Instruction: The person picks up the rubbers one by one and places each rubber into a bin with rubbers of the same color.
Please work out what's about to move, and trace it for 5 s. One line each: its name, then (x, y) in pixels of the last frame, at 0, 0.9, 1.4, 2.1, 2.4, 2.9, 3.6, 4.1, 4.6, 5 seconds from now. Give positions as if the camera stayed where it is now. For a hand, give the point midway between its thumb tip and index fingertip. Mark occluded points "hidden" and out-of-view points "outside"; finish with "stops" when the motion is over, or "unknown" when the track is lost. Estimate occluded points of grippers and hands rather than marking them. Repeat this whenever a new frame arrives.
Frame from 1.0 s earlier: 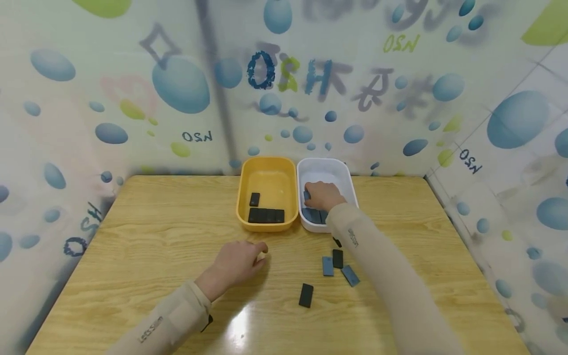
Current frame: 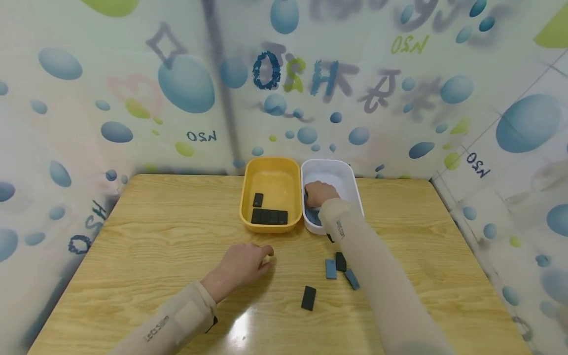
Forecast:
black rubber: (309, 298) (309, 298) (309, 298) (309, 298) (309, 298) (311, 295) (313, 294) (309, 290) (301, 283) (295, 275)
left hand: (266, 261) (269, 262) (279, 266) (300, 281) (306, 289) (309, 297) (310, 296) (308, 293) (300, 287) (294, 279)
right hand: (303, 203) (307, 195) (312, 198) (312, 213) (313, 222) (312, 232) (308, 242) (308, 245) (308, 248) (307, 250)

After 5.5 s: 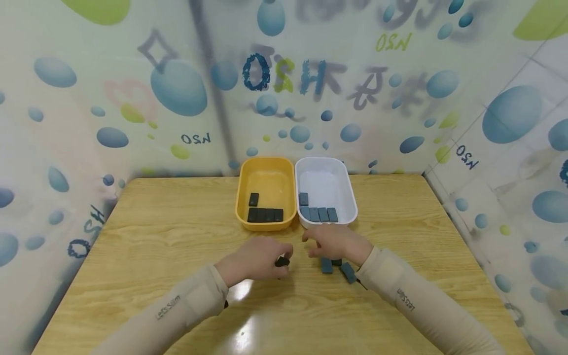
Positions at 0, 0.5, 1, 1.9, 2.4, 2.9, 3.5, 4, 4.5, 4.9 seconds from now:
black rubber: (282, 261) (274, 249) (269, 233) (266, 198) (264, 195) (264, 197) stops
left hand: (282, 266) (273, 253) (269, 236) (267, 200) (265, 192) (265, 195) stops

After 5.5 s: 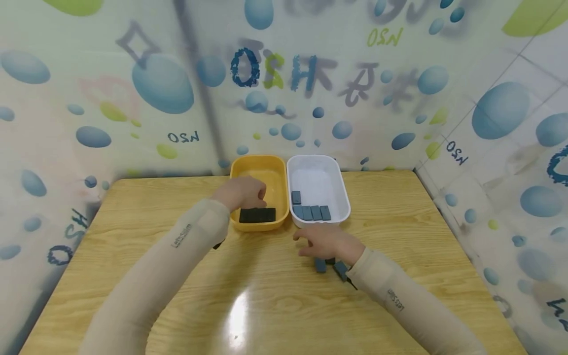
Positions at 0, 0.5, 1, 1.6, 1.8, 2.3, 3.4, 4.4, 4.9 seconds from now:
blue rubber: (320, 265) (320, 265) (320, 265) (320, 265) (320, 265) (317, 261) (313, 262) (311, 255) (313, 249)
left hand: (257, 205) (255, 214) (258, 237) (255, 253) (255, 256) (255, 260) stops
right hand: (291, 248) (298, 244) (303, 249) (307, 254) (309, 254) (311, 264) (310, 265) (308, 257) (308, 252)

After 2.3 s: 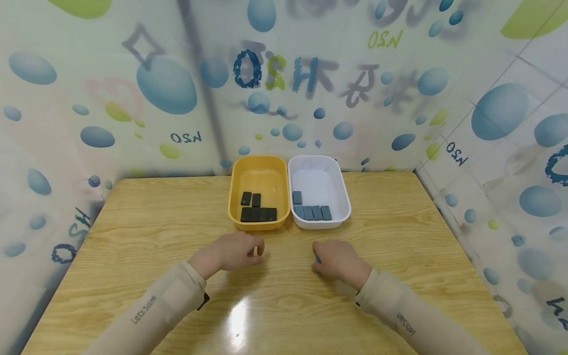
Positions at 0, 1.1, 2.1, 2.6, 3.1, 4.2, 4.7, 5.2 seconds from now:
blue rubber: (318, 259) (314, 260) (312, 253) (314, 248) (317, 236) (310, 208) (310, 193) (312, 186)
right hand: (312, 263) (311, 264) (309, 256) (309, 251) (309, 239) (306, 213) (305, 199) (307, 191)

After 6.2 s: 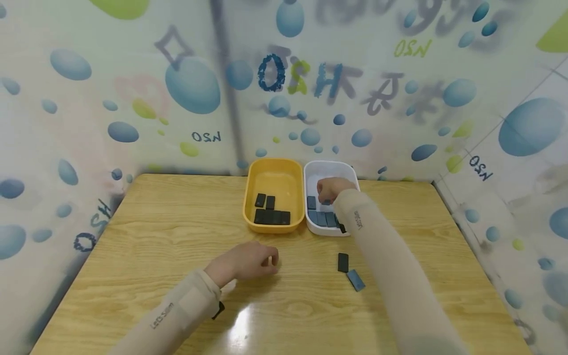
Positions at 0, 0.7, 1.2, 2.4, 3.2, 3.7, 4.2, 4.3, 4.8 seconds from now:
right hand: (316, 200) (313, 204) (313, 204) (313, 204) (322, 227) (328, 246) (339, 260) (342, 262) (349, 274)

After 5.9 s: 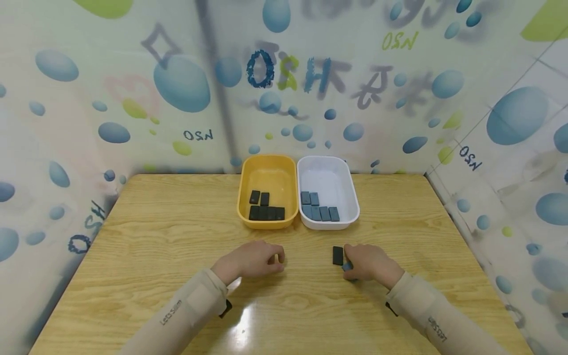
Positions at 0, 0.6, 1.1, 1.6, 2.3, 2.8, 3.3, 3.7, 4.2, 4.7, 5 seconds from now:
blue rubber: (348, 266) (349, 264) (347, 259) (342, 254) (334, 243) (330, 227) (328, 210) (325, 200) stops
right hand: (343, 270) (346, 268) (345, 262) (336, 258) (326, 247) (321, 231) (321, 215) (316, 205) (314, 193) stops

